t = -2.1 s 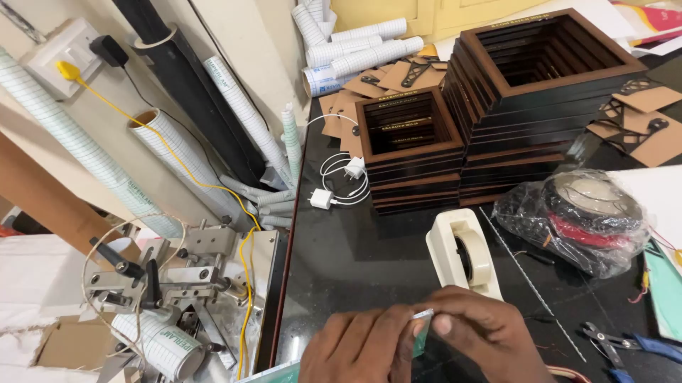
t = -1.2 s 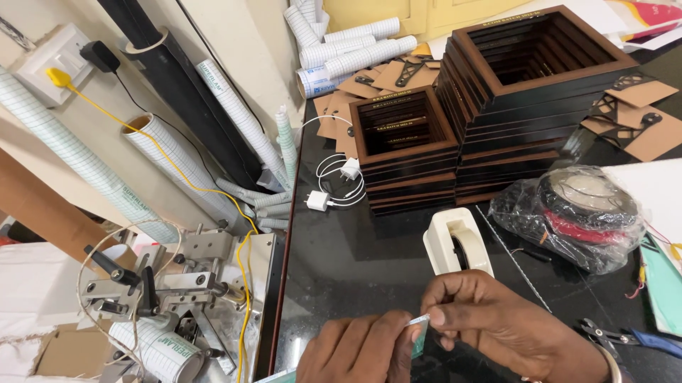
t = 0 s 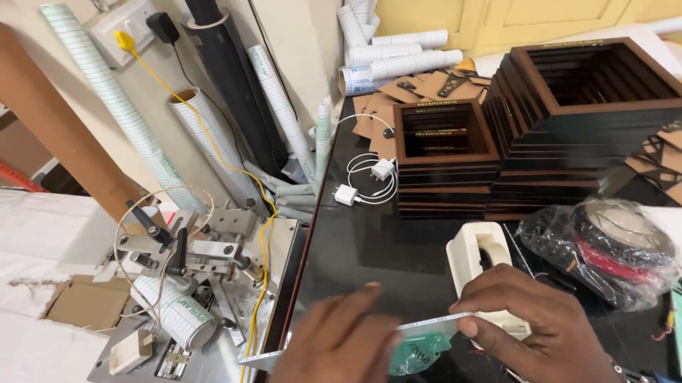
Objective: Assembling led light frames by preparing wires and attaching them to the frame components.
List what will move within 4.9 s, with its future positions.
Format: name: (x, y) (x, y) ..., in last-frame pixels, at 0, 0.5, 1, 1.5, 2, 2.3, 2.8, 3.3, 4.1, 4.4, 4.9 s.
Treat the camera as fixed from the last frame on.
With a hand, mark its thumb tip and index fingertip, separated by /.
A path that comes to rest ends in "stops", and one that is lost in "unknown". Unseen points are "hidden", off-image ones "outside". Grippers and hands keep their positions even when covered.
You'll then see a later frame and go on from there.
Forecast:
white panel with green film: (403, 354) (365, 359) (361, 351) (360, 334) (363, 338) (360, 335) (359, 333) (359, 332) (355, 336) (357, 338) (349, 345)
strip of clear tape: hidden hidden hidden hidden (524, 342) (527, 342) (529, 354) (531, 364) (501, 369) (482, 371) (453, 357)
left hand: (396, 336)/(388, 324) (345, 340)/(336, 334) (304, 341)/(278, 316) (299, 322)/(294, 309) (302, 330)/(294, 315) (300, 329)/(290, 316) (300, 326)/(289, 318) (298, 327)/(286, 318) (296, 332)/(284, 320) (297, 334)/(284, 323) (288, 343)/(274, 317)
right hand: (466, 327)/(460, 315) (449, 323)/(450, 314) (566, 270)/(566, 265) (515, 301)/(505, 304) (543, 351)/(539, 362) (553, 364)/(541, 352) (544, 377)/(532, 366) outside (499, 382)/(484, 382) (484, 374)/(474, 380) (491, 382)/(482, 373)

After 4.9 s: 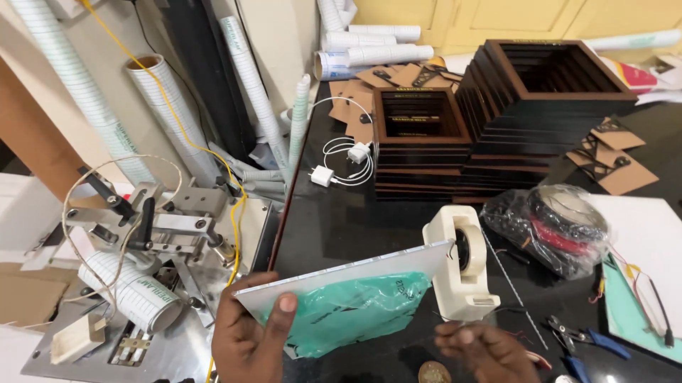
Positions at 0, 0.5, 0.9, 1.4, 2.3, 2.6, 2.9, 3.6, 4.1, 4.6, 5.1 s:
white panel with green film: (346, 303) (340, 320) (332, 334) (324, 349) (332, 331) (335, 328) (335, 328) (338, 327) stops
strip of clear tape: (434, 322) (401, 295) (356, 258) (302, 278) (329, 264) (333, 265) (337, 265) (336, 269) (336, 272) stops
left hand: (288, 300)/(270, 278) (340, 316)/(271, 266) (313, 323)/(269, 268) (300, 332)/(274, 289) (271, 294)/(271, 294) (268, 286)/(268, 288) (267, 285)/(269, 291) (276, 284)/(274, 293) (277, 286)/(275, 298) (277, 286)/(274, 298) (252, 304)/(257, 267)
right hand: (466, 343)/(458, 336) (398, 259)/(420, 261) (335, 271)/(393, 261) (306, 279)/(350, 269) (370, 240)/(395, 246) (400, 240)/(397, 246) (404, 246)/(394, 236) (387, 256)/(388, 227) (383, 263)/(380, 231) (381, 262)/(378, 234) (384, 268)/(377, 231)

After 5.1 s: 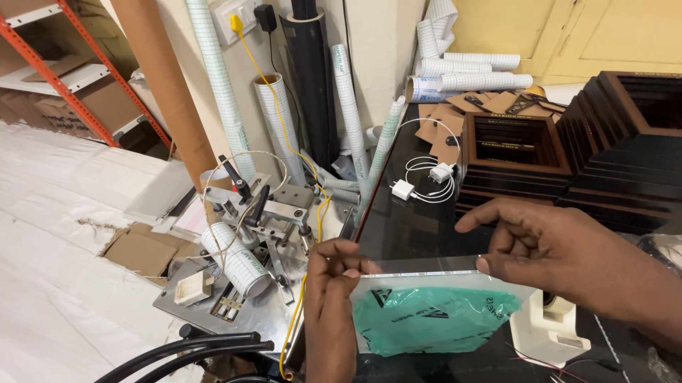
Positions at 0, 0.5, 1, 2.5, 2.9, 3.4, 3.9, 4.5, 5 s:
strip of clear tape: (424, 265) (426, 268) (442, 271) (441, 284) hidden hidden hidden hidden hidden
left hand: (352, 278)/(359, 248) (379, 271)/(357, 257) (377, 275)/(355, 257) (396, 294)/(395, 286) (404, 284)/(402, 269) (372, 288)/(368, 278) (383, 285)/(373, 278) (369, 284)/(367, 254) (352, 275)/(368, 274)
right hand: (477, 267)/(471, 235) (476, 270)/(471, 237) (518, 276)/(507, 229) (507, 303)/(504, 287) (427, 307)/(415, 272) (531, 311)/(522, 284) (495, 315)/(494, 280) (401, 315)/(393, 284) (477, 301)/(469, 271)

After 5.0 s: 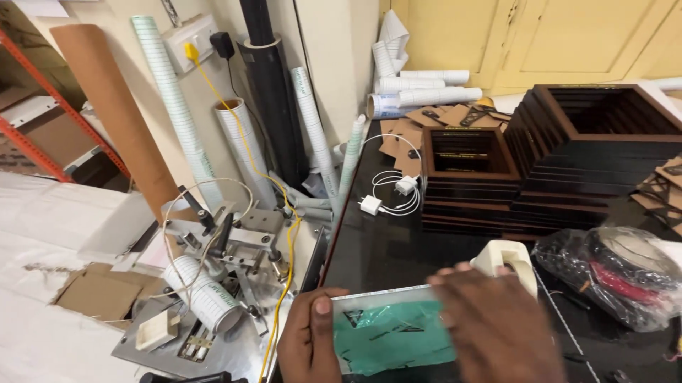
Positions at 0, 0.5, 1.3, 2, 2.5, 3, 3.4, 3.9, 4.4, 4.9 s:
white panel with green film: (405, 328) (412, 321) (461, 316) (460, 312) (447, 312) (430, 329) (430, 327) (424, 319) stops
strip of clear tape: hidden hidden (539, 381) (559, 373) (583, 363) (516, 332) (490, 290) (481, 281) (475, 287) (478, 289)
left hand: (322, 300)/(340, 297) (375, 291)/(366, 286) (461, 282)/(456, 271) (455, 290)/(451, 277) (470, 291)/(463, 270) (490, 310)/(474, 305) (468, 283)/(449, 294) (454, 276)/(434, 284) (448, 292)/(430, 291) (455, 293)/(433, 296)
right hand: (445, 314)/(436, 284) (545, 324)/(530, 330) (554, 380)/outside outside (612, 369)/(601, 379) (534, 326)/(551, 340) (527, 295)/(519, 288) (510, 271)/(495, 263) (504, 282)/(490, 257) (507, 287)/(491, 260)

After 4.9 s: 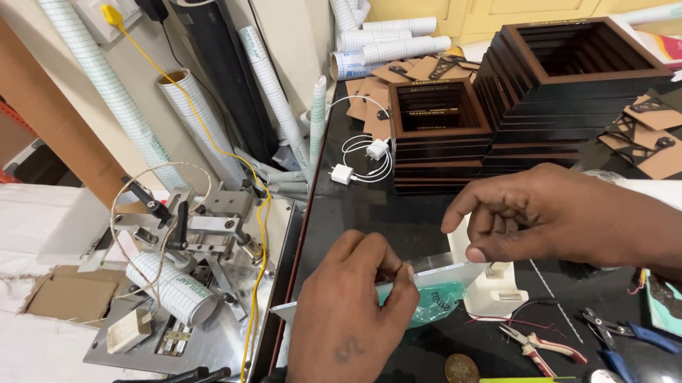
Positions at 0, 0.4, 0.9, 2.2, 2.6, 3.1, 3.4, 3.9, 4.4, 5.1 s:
white panel with green film: (386, 301) (387, 301) (386, 300) (391, 295) (404, 305) (332, 315) (380, 307) (362, 313) (383, 297) (424, 284)
left hand: (409, 272)/(387, 277) (412, 276)/(391, 277) (411, 281)/(389, 276) (423, 276)/(411, 267) (413, 283)/(401, 280) (435, 277)/(429, 272) (370, 284)/(369, 281) (351, 290)/(345, 287) (359, 283)/(358, 273) (419, 263)/(419, 251)
right hand: (467, 255)/(452, 227) (465, 259)/(452, 232) (466, 261)/(449, 233) (456, 278)/(456, 267) (479, 275)/(476, 264) (469, 263)/(463, 250) (470, 266)/(469, 251) (373, 288)/(366, 269) (480, 253)/(469, 221) (483, 269)/(484, 245)

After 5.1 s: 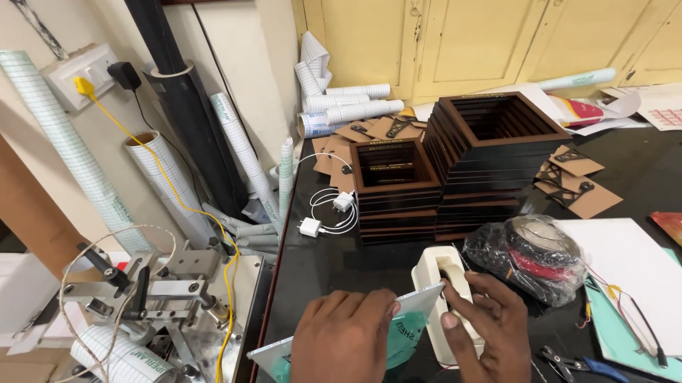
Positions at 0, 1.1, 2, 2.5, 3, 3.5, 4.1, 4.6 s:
white panel with green film: (394, 335) (394, 336) (348, 343) (336, 346) (323, 358) (321, 360) (332, 360) (350, 355)
left hand: (387, 314)/(387, 303) (388, 306)/(384, 297) (325, 313)/(317, 313) (271, 329)/(271, 324) (267, 323)/(269, 317) (243, 328)/(279, 308) (258, 330)/(272, 315) (263, 333)/(275, 324)
right hand: (448, 316)/(447, 292) (438, 291)/(438, 284) (437, 282)/(437, 270) (400, 293)/(391, 277) (293, 324)/(294, 308) (285, 328)/(290, 311) (290, 338)/(295, 323) (401, 291)/(398, 275)

